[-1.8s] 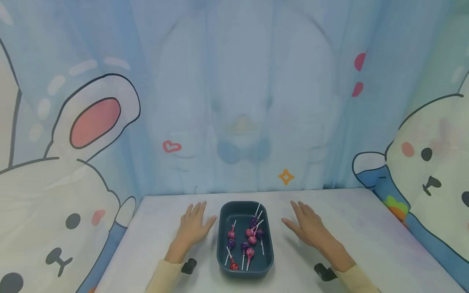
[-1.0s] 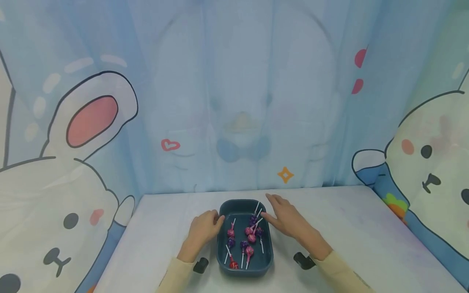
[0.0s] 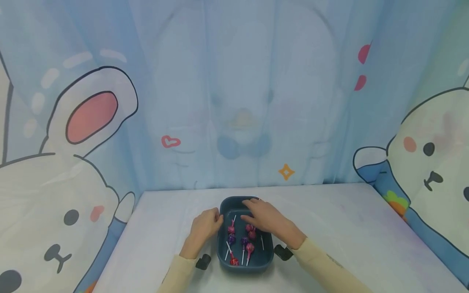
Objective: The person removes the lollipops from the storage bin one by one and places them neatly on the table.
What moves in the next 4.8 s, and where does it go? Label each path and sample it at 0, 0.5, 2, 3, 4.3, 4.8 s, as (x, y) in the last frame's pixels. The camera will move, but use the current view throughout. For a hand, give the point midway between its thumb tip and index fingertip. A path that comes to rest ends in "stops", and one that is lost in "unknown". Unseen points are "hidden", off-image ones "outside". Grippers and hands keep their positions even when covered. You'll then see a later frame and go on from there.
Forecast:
pink lollipop: (232, 230) (232, 230) hidden (238, 215) (278, 207) (282, 224)
right hand: (255, 208) (248, 217) (243, 226) (251, 214) (289, 209) (294, 225)

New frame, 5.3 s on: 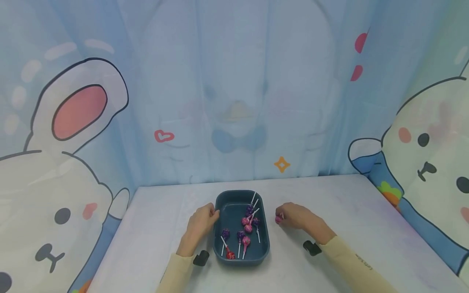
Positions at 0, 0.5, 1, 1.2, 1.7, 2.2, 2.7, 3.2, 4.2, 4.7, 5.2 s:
pink lollipop: (245, 221) (245, 221) (245, 221) (245, 221) (245, 221) (245, 221) (245, 221) (245, 222) (240, 216) (244, 209) (257, 202)
right hand: (290, 219) (289, 209) (287, 205) (285, 202) (274, 199) (260, 203) (255, 217) (257, 220) (251, 212) (258, 209) (269, 203)

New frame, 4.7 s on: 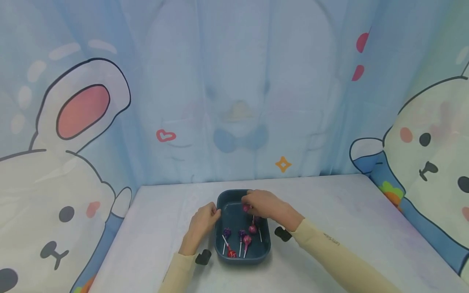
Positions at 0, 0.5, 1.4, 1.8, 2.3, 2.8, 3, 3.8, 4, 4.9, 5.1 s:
pink lollipop: (245, 208) (258, 202) (276, 205) (276, 207) (272, 207) stops
right hand: (259, 208) (270, 202) (287, 204) (287, 206) (288, 205) (285, 199) (282, 198) (262, 201) (259, 203) (251, 221) (253, 226)

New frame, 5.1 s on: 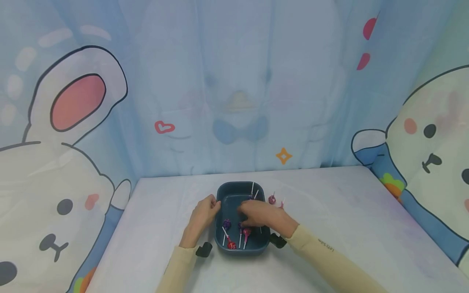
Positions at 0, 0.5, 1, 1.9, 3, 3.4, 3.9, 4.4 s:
purple lollipop: (243, 226) (242, 220) (244, 222) (245, 215) (254, 201) (264, 197) (273, 197) (284, 197)
right hand: (253, 219) (253, 222) (253, 222) (255, 217) (266, 202) (274, 199) (285, 198) (294, 197)

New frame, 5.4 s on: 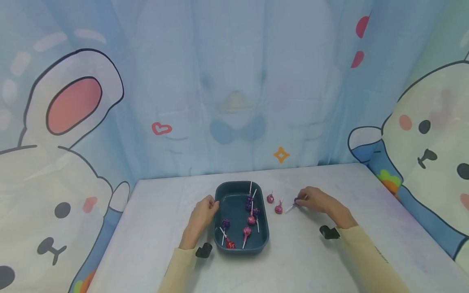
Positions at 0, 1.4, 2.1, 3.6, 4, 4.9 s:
right hand: (307, 199) (287, 184) (271, 185) (239, 213) (237, 220) (240, 219)

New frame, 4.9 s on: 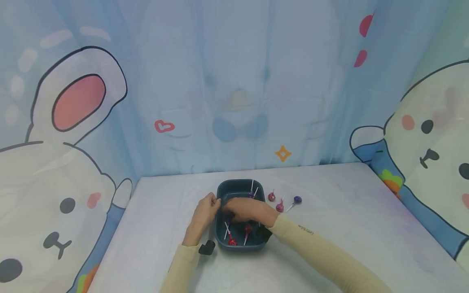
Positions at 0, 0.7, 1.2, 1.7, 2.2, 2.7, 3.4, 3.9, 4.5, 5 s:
purple lollipop: (228, 220) (237, 208) (246, 198) (258, 191) (274, 186) (284, 186) (291, 190) (289, 192) stops
right hand: (241, 217) (249, 206) (259, 198) (270, 189) (285, 186) (295, 188) (302, 191) (301, 193) (300, 192) (297, 186)

